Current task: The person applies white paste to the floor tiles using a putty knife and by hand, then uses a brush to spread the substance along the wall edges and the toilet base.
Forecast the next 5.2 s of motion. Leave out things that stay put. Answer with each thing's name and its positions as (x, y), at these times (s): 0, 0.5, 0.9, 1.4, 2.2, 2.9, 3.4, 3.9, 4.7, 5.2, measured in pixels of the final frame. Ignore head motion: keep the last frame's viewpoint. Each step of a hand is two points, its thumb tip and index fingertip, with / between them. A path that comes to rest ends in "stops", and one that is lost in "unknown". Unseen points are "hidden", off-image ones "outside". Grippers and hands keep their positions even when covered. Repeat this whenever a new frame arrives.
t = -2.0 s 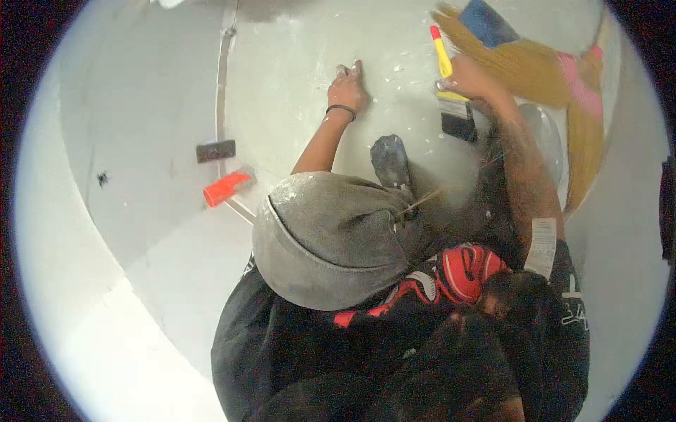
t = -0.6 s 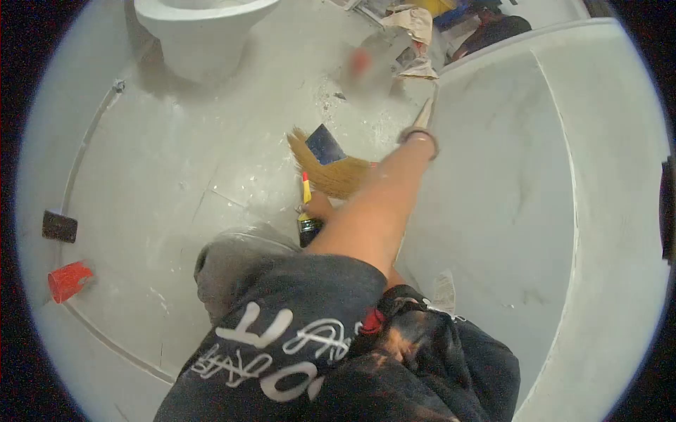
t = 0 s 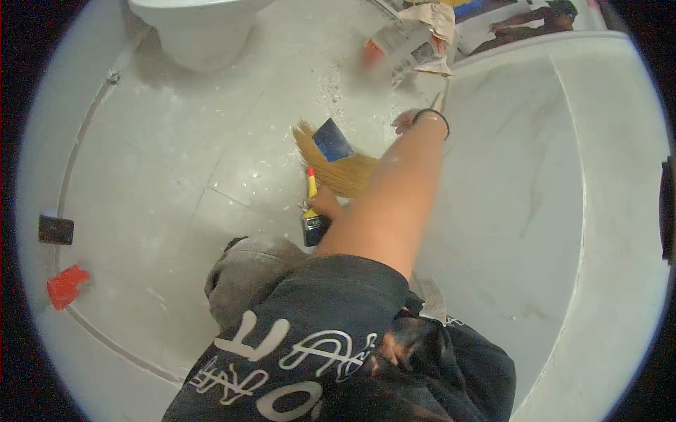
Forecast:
yellow-handled paintbrush: (313, 210) (314, 228) (311, 213) (305, 218) hidden hidden hidden (297, 210) stops
blue steel putty knife: (332, 140) (332, 140) (332, 140) (332, 140) (332, 140) (332, 140) (332, 140) (332, 140) (343, 153) (313, 178)
left hand: (414, 148)/(406, 141) (380, 117)/(373, 114) (355, 112)/(348, 109) (369, 107)/(364, 103) (380, 101)/(377, 97) (402, 90)/(399, 77) unknown
right hand: (308, 203)/(317, 199) (301, 199)/(309, 194) (307, 209)/(311, 201) (296, 204)/(299, 198) (296, 200)/(300, 188) (287, 215)/(292, 206) unknown

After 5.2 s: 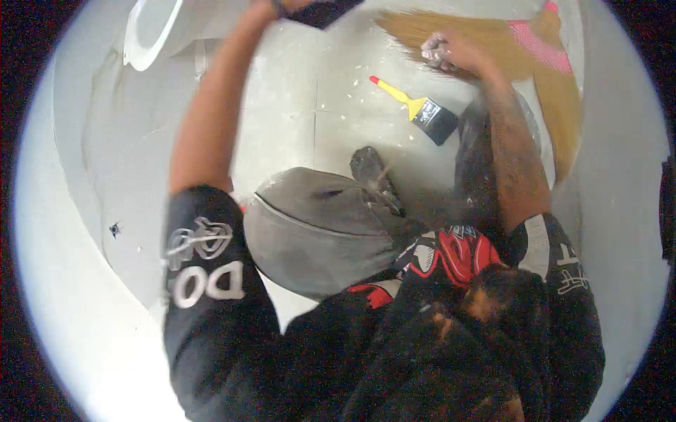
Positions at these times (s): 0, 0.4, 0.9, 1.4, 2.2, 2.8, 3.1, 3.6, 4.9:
blue steel putty knife: (402, 72) (366, 118) (341, 106) (341, 65) (340, 62) (328, 79) (315, 56) (306, 73) outside

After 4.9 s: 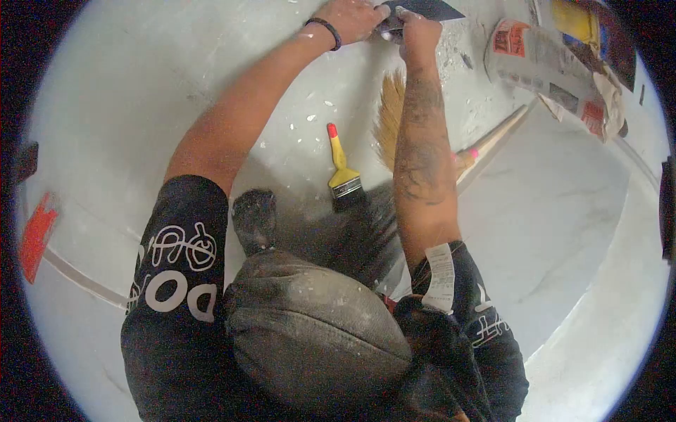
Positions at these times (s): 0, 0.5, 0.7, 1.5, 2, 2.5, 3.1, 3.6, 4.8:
blue steel putty knife: (421, 11) (426, 4) (412, 10) (352, 43) (373, 44) (421, 12) (396, 15) (361, 31) (391, 24)
left hand: (373, 22)/(371, 14) (377, 14)/(370, 12) (375, 18)/(370, 19) (309, 65)/(306, 55) (322, 52)/(318, 50) (369, 17)/(365, 15) (350, 27)/(345, 24) (325, 53)/(325, 46) (344, 34)/(341, 31)
right hand: (399, 9)/(396, 18) (398, 5)/(393, 16) (394, 9)/(393, 21) (327, 58)/(333, 66) (340, 55)/(340, 60) (394, 12)/(396, 21) (371, 18)/(374, 31) (335, 45)/(342, 53) (368, 31)/(367, 47)

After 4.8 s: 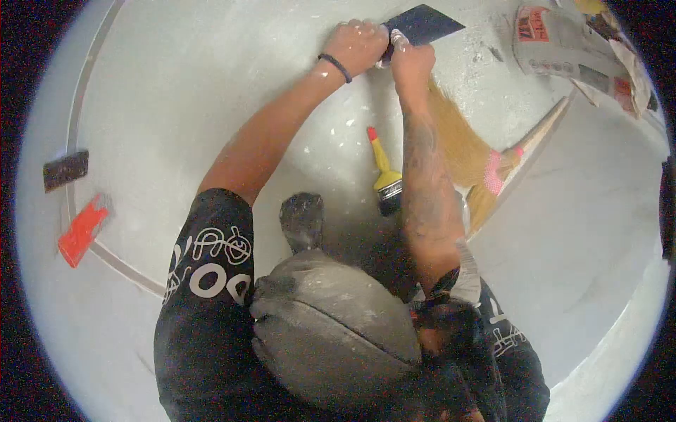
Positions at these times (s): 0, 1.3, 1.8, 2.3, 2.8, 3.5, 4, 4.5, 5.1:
blue steel putty knife: (419, 26) (326, 93) (422, 32) (412, 35) (378, 66) (417, 42) (408, 35) (319, 100) (210, 35)
left hand: (377, 42)/(373, 39) (304, 118)/(301, 113) (379, 50)/(376, 47) (381, 48)/(376, 44) (342, 82)/(339, 79) (372, 57)/(370, 52) (373, 53)/(370, 51) (300, 130)/(297, 124) (235, 32)/(229, 30)
right hand: (399, 36)/(401, 52) (312, 114)/(320, 122) (397, 43)/(403, 56) (389, 41)/(395, 51) (354, 79)/(360, 85) (388, 53)/(390, 66) (381, 50)/(386, 57) (302, 125)/(310, 128) (390, 170)/(404, 156)

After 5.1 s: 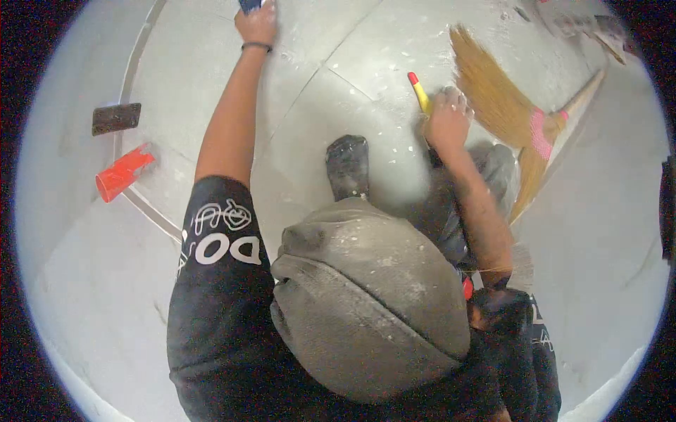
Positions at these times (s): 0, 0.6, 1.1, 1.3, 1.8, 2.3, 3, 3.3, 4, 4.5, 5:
yellow-handled paintbrush: (430, 118) (354, 40) (403, 7) outside outside outside (448, 112) (446, 123) stops
blue steel putty knife: (250, 5) hidden hidden hidden hidden hidden hidden (435, 84) (431, 6) (402, 10) (403, 15)
left hand: (270, 1)/(266, 2) outside unknown
right hand: (429, 115)/(441, 98) (357, 49)/(351, 38) unknown

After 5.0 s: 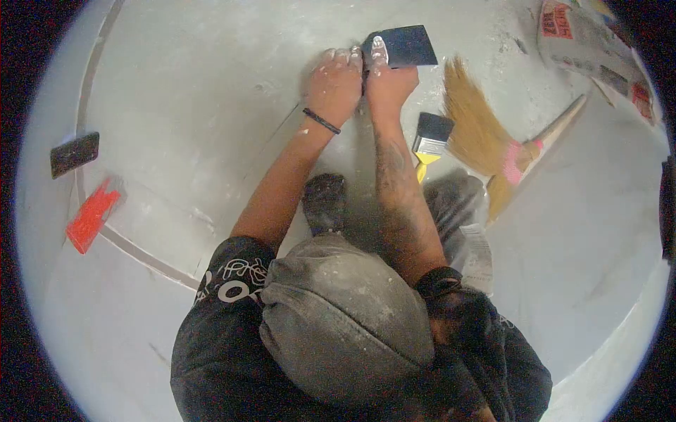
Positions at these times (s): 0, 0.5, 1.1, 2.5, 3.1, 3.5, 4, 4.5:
blue steel putty knife: (400, 47) (406, 37) (392, 48) (348, 77) (437, 23) (423, 28) (401, 43) (400, 55)
left hand: (354, 72)/(354, 53) (362, 59)/(364, 42) (354, 69)/(358, 48) (324, 121)/(316, 120) (400, 45)/(390, 44) (389, 63)/(381, 60) (369, 83)/(360, 81) (364, 96)/(353, 94)
right hand: (376, 46)/(377, 56) (383, 41)/(383, 48) (375, 49)/(377, 58) (332, 97)/(338, 102) (421, 22)/(423, 29) (405, 33)/(408, 43) (379, 55)/(388, 59) (382, 59)/(385, 60)

